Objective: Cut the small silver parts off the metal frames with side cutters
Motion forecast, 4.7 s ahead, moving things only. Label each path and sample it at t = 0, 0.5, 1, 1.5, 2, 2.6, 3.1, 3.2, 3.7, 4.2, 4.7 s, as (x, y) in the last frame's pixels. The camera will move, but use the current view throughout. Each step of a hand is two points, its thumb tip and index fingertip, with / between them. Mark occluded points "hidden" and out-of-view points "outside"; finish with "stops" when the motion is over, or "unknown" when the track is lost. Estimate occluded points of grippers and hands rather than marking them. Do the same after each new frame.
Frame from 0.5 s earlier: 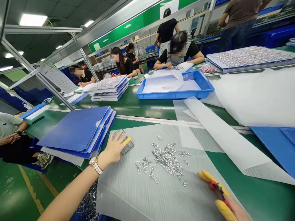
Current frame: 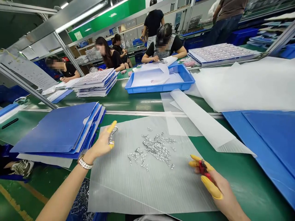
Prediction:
red-handled side cutters: (204, 171) (184, 167) (150, 154) (149, 151) (147, 150) (142, 154) (141, 154) (141, 154) (144, 158) (144, 158) (148, 152)
silver metal grid frame: (112, 136) (121, 150) (138, 154) (139, 154) (138, 153) (137, 151) (138, 152) (137, 151) (135, 148) stops
left hand: (113, 141)/(115, 124) (111, 141)/(124, 135) (127, 140)/(142, 139) (127, 142)/(143, 139) (128, 143)/(140, 139) (124, 141)/(139, 136) (125, 141)/(140, 137) (125, 141)/(139, 137) (122, 138)/(137, 134) stops
right hand: (200, 172)/(193, 158) (182, 172)/(178, 159) (151, 156)/(151, 148) (149, 152)/(152, 148) (147, 152)/(151, 149) (143, 155)/(145, 150) (143, 154)/(144, 149) (143, 154)/(144, 149) (145, 161)/(148, 154) (147, 160)/(149, 157) (150, 155)/(153, 150)

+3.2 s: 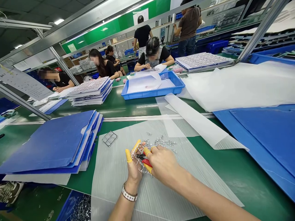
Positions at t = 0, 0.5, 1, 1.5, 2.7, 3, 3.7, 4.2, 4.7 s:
red-handled side cutters: (144, 160) (148, 164) (148, 164) (152, 157) (156, 143) (158, 146) (142, 174) (146, 158) (144, 158)
silver metal grid frame: (140, 158) (138, 155) (138, 154) (137, 154) (141, 155) (151, 165) (139, 152) (138, 157) (138, 156)
left hand: (127, 148)/(141, 143) (124, 145)/(138, 140) (124, 146)/(138, 140) (123, 146)/(138, 140) (130, 152)/(140, 143) (144, 166)/(148, 151) (126, 145)/(140, 139) (126, 146)/(140, 142) (126, 148)/(139, 142)
right hand: (147, 160)/(147, 154) (150, 167)/(152, 160) (151, 165)/(153, 162) (153, 160)/(155, 154) (151, 146)/(151, 148) (150, 148)/(152, 148) (150, 173)/(140, 169) (146, 159)/(148, 155) (144, 160)/(147, 156)

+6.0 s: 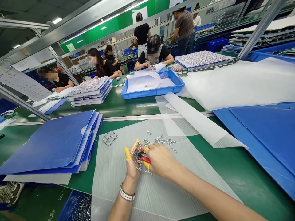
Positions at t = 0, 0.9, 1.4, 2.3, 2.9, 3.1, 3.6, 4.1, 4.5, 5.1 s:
red-handled side cutters: (144, 157) (145, 156) (145, 156) (145, 152) (147, 157) (146, 157) (146, 157) (143, 163) (141, 163) (167, 161)
silver metal grid frame: (138, 157) (138, 156) (136, 157) (136, 158) (132, 157) (133, 157) (134, 157) (132, 156) (132, 156) (74, 206)
left hand: (126, 147)/(138, 142) (126, 147)/(141, 142) (125, 147)/(139, 142) (125, 148)/(140, 142) (120, 146)/(135, 142) (120, 148)/(135, 143) (120, 149)/(135, 143) (118, 147)/(133, 141) (118, 148)/(133, 142) (53, 209)/(77, 184)
right hand: (145, 159)/(147, 154) (145, 159)/(148, 155) (145, 158)/(148, 153) (147, 154)/(150, 151) (148, 159)/(151, 155) (148, 159)/(151, 155) (148, 159)/(150, 157) (144, 166)/(147, 160) (144, 165)/(145, 162) (167, 162)/(162, 155)

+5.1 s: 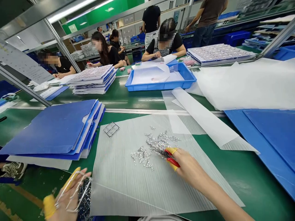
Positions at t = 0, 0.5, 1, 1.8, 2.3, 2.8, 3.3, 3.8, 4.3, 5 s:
red-handled side cutters: (170, 158) (165, 158) (156, 166) (154, 173) (160, 166) (171, 149) (176, 150) (178, 149) (154, 155) (150, 154)
left hand: (53, 194)/(78, 171) (58, 194)/(53, 195) (126, 165)/(126, 162) (142, 170)/(147, 170) (145, 168)/(148, 168) (150, 150)/(149, 151) (158, 148)/(157, 148) (162, 149)/(162, 149) (143, 156)/(145, 157) (138, 155)/(141, 155)
right hand: (170, 158)/(165, 151) (163, 160)/(160, 153) (159, 168)/(155, 163) (159, 169)/(153, 170) (160, 166)/(155, 164) (162, 151)/(162, 146) (166, 149)/(167, 144) (169, 148)/(170, 143) (158, 156)/(152, 152) (152, 154)/(148, 153)

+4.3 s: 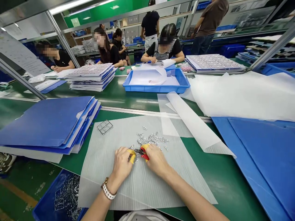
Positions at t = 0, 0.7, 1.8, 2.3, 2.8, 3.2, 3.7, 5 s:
red-handled side cutters: (143, 153) (139, 152) (145, 155) (154, 148) (157, 149) (136, 161) (138, 164) (134, 147)
left hand: (132, 154)/(135, 155) (128, 153)/(131, 152) (133, 153)/(135, 155) (139, 149)/(139, 150) (143, 148)/(146, 148) (125, 151)/(128, 150) (126, 154)/(129, 152) (135, 156)/(136, 160)
right hand: (147, 154)/(142, 150) (142, 152)/(138, 151) (150, 157)/(147, 155) (146, 150)/(148, 145) (155, 151)/(154, 144) (142, 163)/(136, 159) (144, 163)/(136, 161) (136, 147)/(137, 148)

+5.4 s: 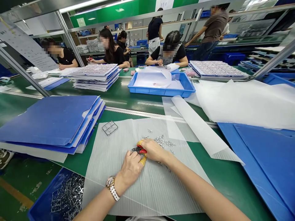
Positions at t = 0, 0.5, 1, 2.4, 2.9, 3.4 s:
red-handled side cutters: (140, 150) (152, 150) (158, 179) (172, 157) (172, 156) (163, 155)
left hand: (142, 160)/(141, 165) (144, 160)/(143, 162) (143, 158)/(143, 160) (153, 153)/(151, 148) (157, 154)/(156, 151) (135, 143)/(137, 141)
right hand: (144, 150)/(140, 149) (155, 154)/(151, 153) (167, 181)/(159, 177) (163, 157)/(163, 149) (163, 157)/(164, 148) (162, 156)/(158, 149)

